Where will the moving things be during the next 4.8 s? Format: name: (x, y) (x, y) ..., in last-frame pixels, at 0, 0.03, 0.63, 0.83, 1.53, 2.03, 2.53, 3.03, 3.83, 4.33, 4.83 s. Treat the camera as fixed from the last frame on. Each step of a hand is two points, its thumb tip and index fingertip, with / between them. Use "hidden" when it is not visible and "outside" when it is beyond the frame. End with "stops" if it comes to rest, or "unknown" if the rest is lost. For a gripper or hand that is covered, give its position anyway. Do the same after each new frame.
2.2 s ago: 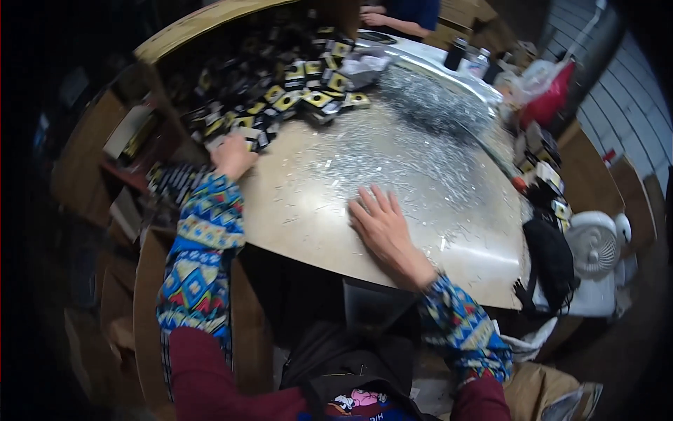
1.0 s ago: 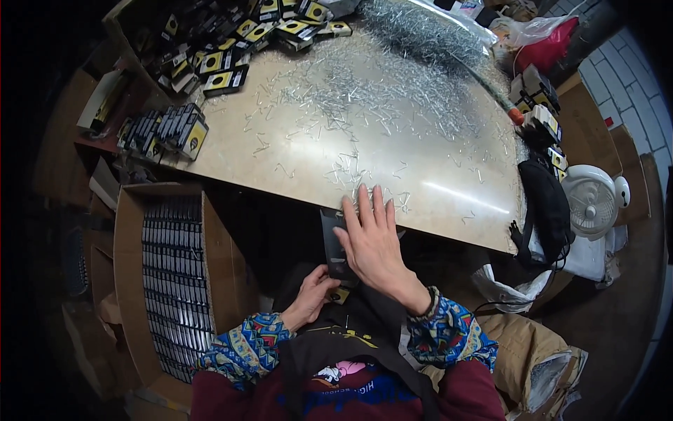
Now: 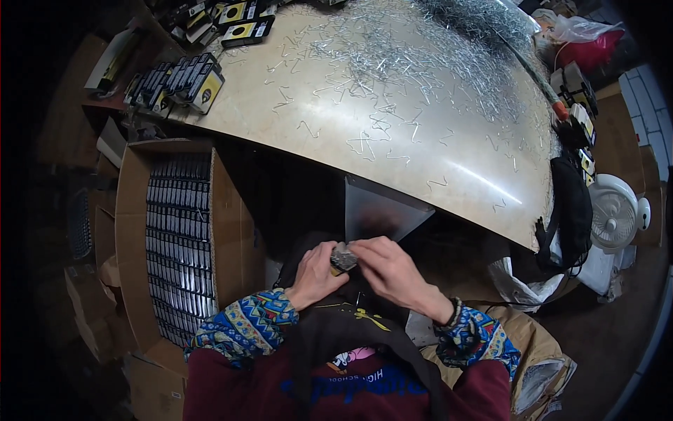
small black and yellow box: (342, 260) (338, 260) (365, 228) (362, 222) (365, 212) (361, 217) (353, 215) (222, 100) stops
small black and yellow box: (247, 32) (247, 32) (247, 32) (247, 32) (247, 32) (247, 32) (247, 32) (251, 33) (300, 92) (302, 230) (349, 267)
bunch of small metal pins: (344, 257) (340, 257) (371, 222) (368, 216) (368, 206) hidden hidden hidden hidden hidden hidden
bunch of small metal pins: hidden hidden hidden hidden hidden hidden hidden (371, 87) (410, 120) (411, 126) (405, 141)
left hand: (347, 273)/(335, 246) (343, 274)/(331, 245) (375, 247)/(355, 198) (368, 243)/(349, 193) (372, 235)/(353, 182) (372, 224)/(353, 189) (364, 225)/(349, 194) (239, 54)/(243, 36) (301, 79)/(303, 72) (295, 209)/(303, 207) (352, 253)/(357, 247)
right hand: (365, 265)/(353, 249) (366, 260)/(356, 245) (385, 228)/(383, 216) (390, 219)/(389, 206) (389, 232)/(393, 206) (370, 221)/(370, 204) (365, 223)/(364, 209) (354, 125)/(346, 99) (421, 129)/(425, 113) (420, 139)/(419, 123) (426, 150)/(423, 135)

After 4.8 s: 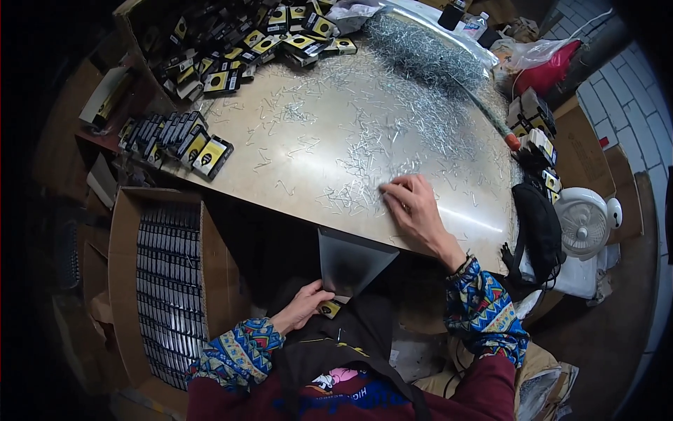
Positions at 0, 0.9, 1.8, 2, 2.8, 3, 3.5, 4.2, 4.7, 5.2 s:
small black and yellow box: (330, 307) (331, 312) (331, 309) (334, 306) (312, 296) (341, 277) (361, 244) (348, 240) stops
bunch of small metal pins: (373, 189) (345, 261) (343, 291) (343, 291) (325, 294) (363, 269) (389, 229) (350, 224) (347, 236) (347, 235)
left hand: (332, 294)/(336, 289) (331, 302)/(336, 292) (336, 292)/(339, 288) (354, 316)/(333, 286) (337, 305)/(323, 265) (338, 270)/(321, 222) (224, 161)/(211, 154) (356, 255)/(334, 215) (343, 258)/(330, 220) (345, 262)/(330, 218)
right hand: (392, 197)/(388, 184) (373, 215)/(370, 189) (405, 184)/(402, 169) (369, 264)/(362, 251) (340, 291)/(335, 276) (379, 261)/(376, 252) (403, 233)/(398, 227) (357, 237)/(361, 216) (358, 233)/(358, 206) (362, 232)/(352, 223)

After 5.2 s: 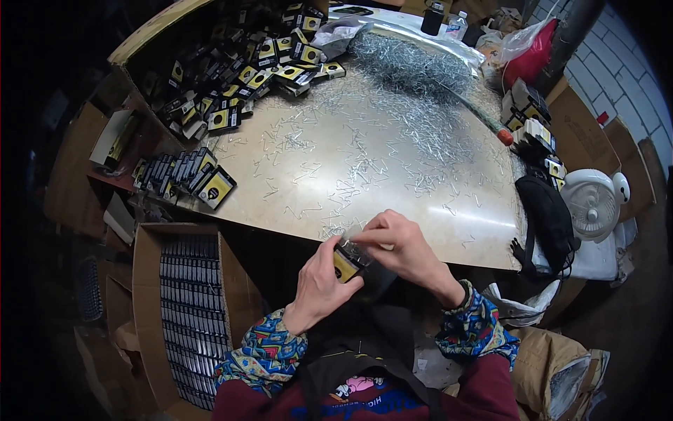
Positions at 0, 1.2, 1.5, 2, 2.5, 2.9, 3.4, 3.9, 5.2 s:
small black and yellow box: (349, 259) (347, 255) (349, 253) (350, 247) (349, 259) (346, 261) (350, 256) (324, 186) (231, 169)
small black and yellow box: (223, 120) (223, 120) (223, 120) (223, 120) (223, 120) (223, 120) (223, 120) (223, 120) (284, 276)
left hand: (356, 277)/(337, 237) (357, 268)/(339, 230) (358, 267)/(339, 227) (363, 267)/(332, 220) (365, 271)/(339, 231) (358, 270)/(335, 237) (360, 262)/(340, 235) (325, 200)/(314, 173) (273, 258)/(283, 253)
right hand: (367, 246)/(357, 239) (353, 256)/(348, 248) (358, 233)/(355, 223) (376, 229)/(376, 226) (359, 268)/(358, 247) (356, 260)/(354, 247) (359, 260)/(356, 249) (371, 217)/(371, 192) (386, 192)/(383, 170)

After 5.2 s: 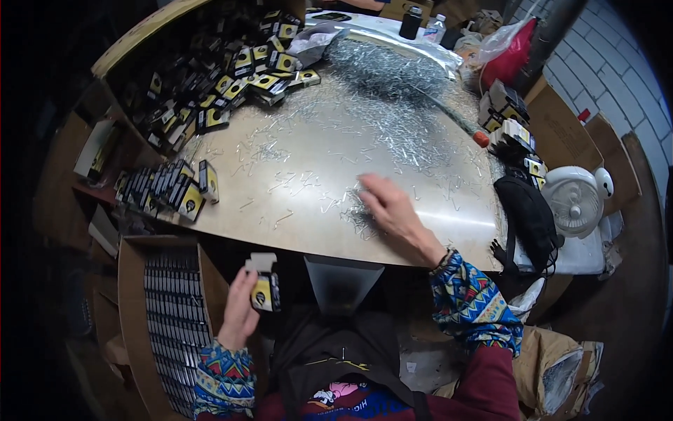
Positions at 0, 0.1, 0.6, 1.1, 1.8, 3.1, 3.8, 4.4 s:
small black and yellow box: (264, 287) (284, 306) (336, 334) (333, 325) (314, 313) (338, 281) (330, 278) (324, 278)
left hand: (252, 270)/(261, 264) (274, 294)/(280, 287) (330, 319)/(334, 312) (346, 334)/(327, 311) (330, 319)/(303, 294) (344, 293)/(320, 261) (337, 291)/(311, 256) (333, 286)/(309, 260)
right hand: (361, 200)/(358, 178) (363, 193)/(364, 171) (332, 270)/(336, 242) (344, 327)/(331, 317) (340, 300)/(336, 290) (331, 269)/(336, 246) (340, 271)/(334, 263) (326, 286)/(323, 272)

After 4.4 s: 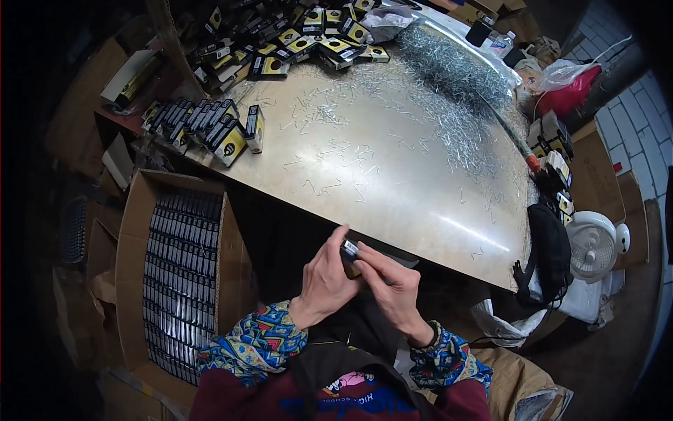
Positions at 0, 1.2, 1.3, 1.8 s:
small black and yellow box: (254, 128) (254, 128) (255, 123) (246, 141)
small black and yellow box: (350, 257) (278, 151) (274, 143) (260, 151)
left hand: (361, 267)/(346, 234) (276, 157)/(252, 129) (274, 155)/(255, 124) (259, 80)/(270, 66)
right hand: (358, 265)/(358, 251) (292, 110)/(296, 98) (266, 100)/(259, 107) (351, 145)/(357, 123)

